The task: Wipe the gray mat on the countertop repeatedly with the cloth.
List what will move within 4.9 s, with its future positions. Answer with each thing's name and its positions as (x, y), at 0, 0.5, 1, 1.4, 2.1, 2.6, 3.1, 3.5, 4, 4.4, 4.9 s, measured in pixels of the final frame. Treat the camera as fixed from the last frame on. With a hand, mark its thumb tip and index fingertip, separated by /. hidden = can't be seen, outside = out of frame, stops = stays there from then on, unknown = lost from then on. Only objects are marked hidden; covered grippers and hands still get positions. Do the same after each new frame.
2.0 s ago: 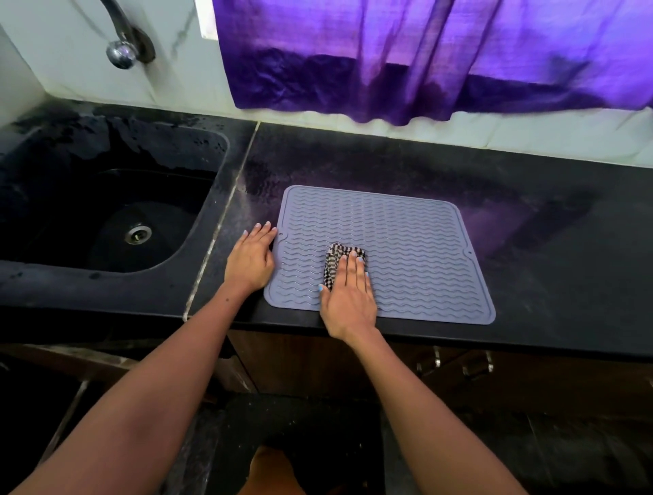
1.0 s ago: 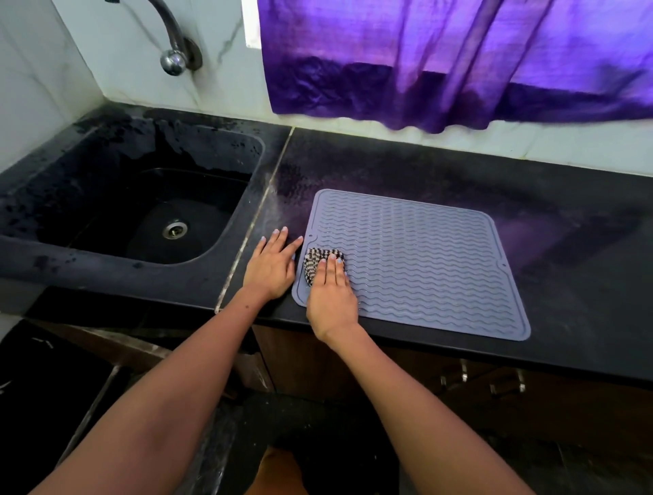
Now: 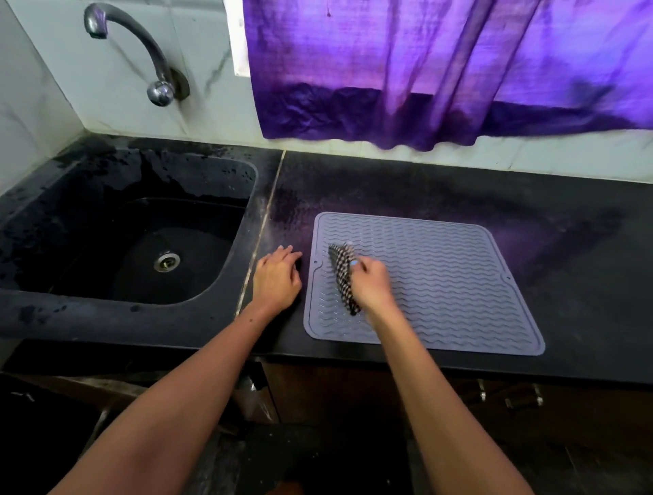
black and white checkered cloth: (344, 274) (328, 253) (351, 212) (335, 234) (360, 227) (365, 222) (389, 229) (391, 228) (415, 232) (414, 230) (451, 239)
left hand: (291, 268)/(298, 252) (305, 253)/(302, 232) (316, 246)/(305, 228) stops
right hand: (356, 260)/(346, 262) (331, 277)/(332, 245) (354, 226)/(353, 219) (340, 253)/(336, 228) (365, 251)/(363, 225) (375, 230)/(373, 221) (395, 256)/(393, 223) (400, 237)/(396, 226) (409, 249)/(418, 229) (423, 246)/(417, 226) (453, 261)/(457, 234)

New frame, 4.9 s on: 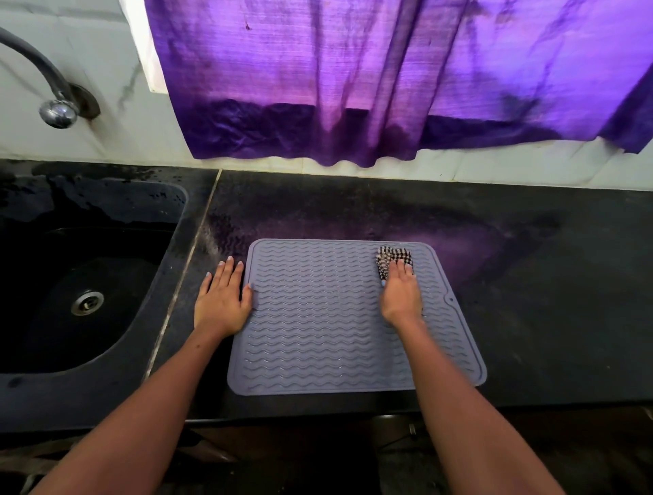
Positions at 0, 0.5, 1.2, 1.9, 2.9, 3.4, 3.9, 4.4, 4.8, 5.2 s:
black and white checkered cloth: (393, 261) (406, 262) (429, 269) (436, 291) (465, 323) (436, 308) (394, 309) (359, 295) (358, 292) (311, 305)
left hand: (249, 284)/(237, 263) (249, 284)/(236, 262) (250, 284)/(236, 263) (248, 285)/(236, 263) (248, 283)/(236, 262) (248, 297)/(236, 274) (248, 297)/(238, 274) (245, 301)/(237, 277) stops
right hand: (396, 285)/(398, 256) (417, 264)/(416, 251) (430, 287)/(433, 268) (433, 316)/(446, 290) (453, 346)/(472, 322) (438, 327)/(445, 304) (399, 333)/(402, 304) (350, 318)/(366, 293) (352, 315)/(366, 285) (307, 325)/(322, 294)

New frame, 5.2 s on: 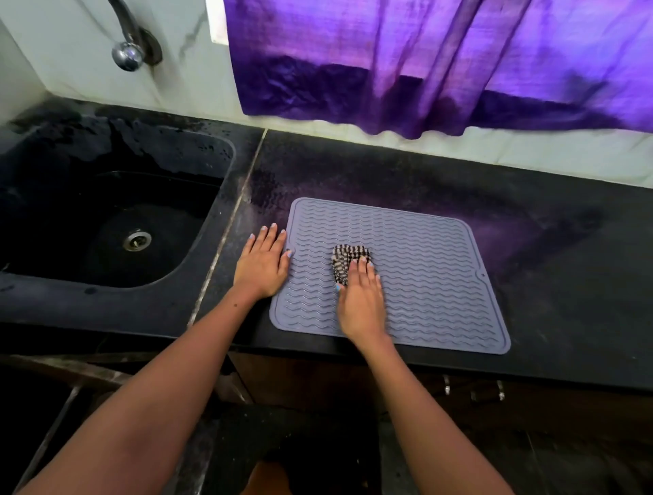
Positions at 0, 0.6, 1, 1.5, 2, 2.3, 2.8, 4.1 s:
black and white checkered cloth: (349, 260) (358, 246) (318, 260) (317, 243) (297, 253) (296, 272) (293, 279) (349, 258)
left hand: (287, 251)/(281, 229) (283, 255)/(280, 232) (282, 259)/(281, 233) (277, 256)/(281, 234) (276, 259)/(281, 234) (277, 258)/(281, 234) (276, 258)/(280, 235) (284, 272)/(278, 246)
right hand: (345, 278)/(360, 252) (367, 256)/(369, 246) (321, 287)/(329, 253) (315, 260)/(327, 234) (300, 275)/(305, 246) (293, 294)/(309, 257) (291, 312)/(291, 271) (361, 276)/(360, 246)

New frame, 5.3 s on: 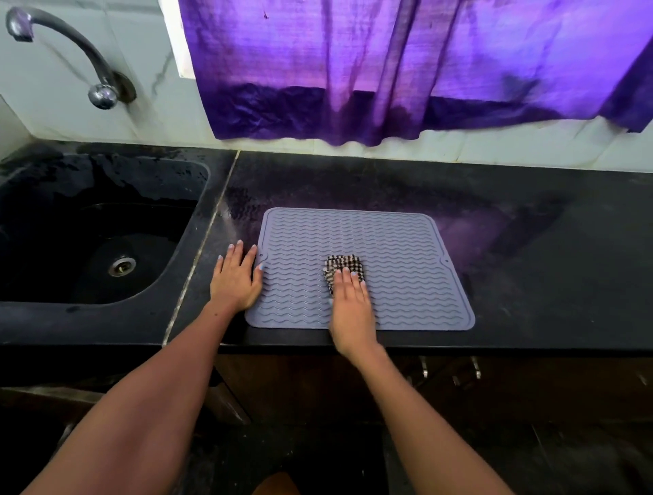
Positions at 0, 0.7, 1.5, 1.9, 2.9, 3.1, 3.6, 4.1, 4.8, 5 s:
black and white checkered cloth: (343, 270) (396, 250) (393, 271) (397, 273) (431, 273) (431, 272) (452, 286) (458, 274) (428, 252) (444, 230)
right hand: (340, 297)/(343, 262) (396, 261)/(405, 244) (400, 267)/(400, 257) (384, 296)/(399, 266) (419, 291)/(430, 266) (432, 290)/(431, 267) (434, 305)/(456, 280) (463, 275)/(464, 266) (432, 261)/(434, 249) (449, 238)/(452, 233)

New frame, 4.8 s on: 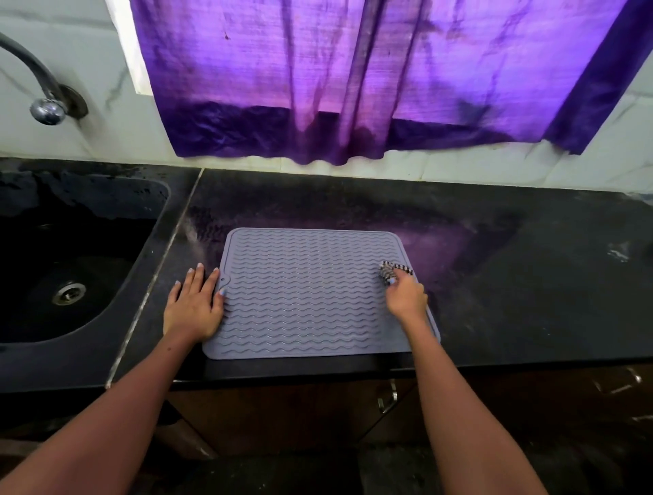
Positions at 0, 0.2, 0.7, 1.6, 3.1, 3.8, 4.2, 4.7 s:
black and white checkered cloth: (394, 272) (409, 249) (382, 255) (372, 244) (310, 236) (270, 239) (271, 237) (246, 241)
left hand: (219, 289)/(213, 268) (220, 288)/(212, 269) (220, 290)/(213, 268) (221, 289)/(212, 266) (220, 288)/(213, 265) (209, 283)/(214, 261) (209, 281)/(214, 261) (205, 285)/(212, 260)
right hand: (398, 281)/(400, 268) (413, 258)/(416, 252) (369, 273)/(384, 248) (366, 256)/(376, 238) (297, 251)/(313, 231) (257, 254)/(276, 234) (264, 250)/(277, 231) (237, 259)/(249, 236)

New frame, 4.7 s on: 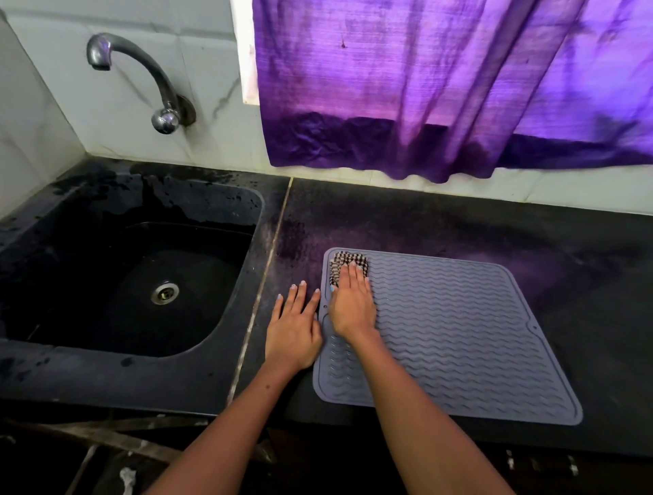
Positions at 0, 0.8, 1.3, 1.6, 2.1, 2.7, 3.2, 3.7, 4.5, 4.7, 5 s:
black and white checkered cloth: (348, 266) (335, 299) (349, 296) (336, 332) (358, 318) (371, 343) (436, 326) (423, 337) (457, 334) (458, 334) (487, 320)
left hand: (315, 317)/(315, 285) (314, 320)/(315, 291) (313, 320)/(315, 291) (309, 321)/(315, 292) (314, 335)/(313, 308) (319, 342)/(311, 315) (320, 342)/(312, 314) (319, 342)/(312, 315) (322, 342)/(311, 313) (319, 337)/(311, 311) (314, 333)/(297, 308)
right hand: (338, 285)/(350, 260) (329, 322)/(343, 293) (354, 314)/(353, 293) (320, 368)/(336, 334) (366, 329)/(368, 305) (362, 374)/(369, 333) (433, 343)/(438, 314) (415, 365)/(421, 328) (445, 357)/(456, 326) (451, 356)/(458, 326) (492, 334)/(503, 316)

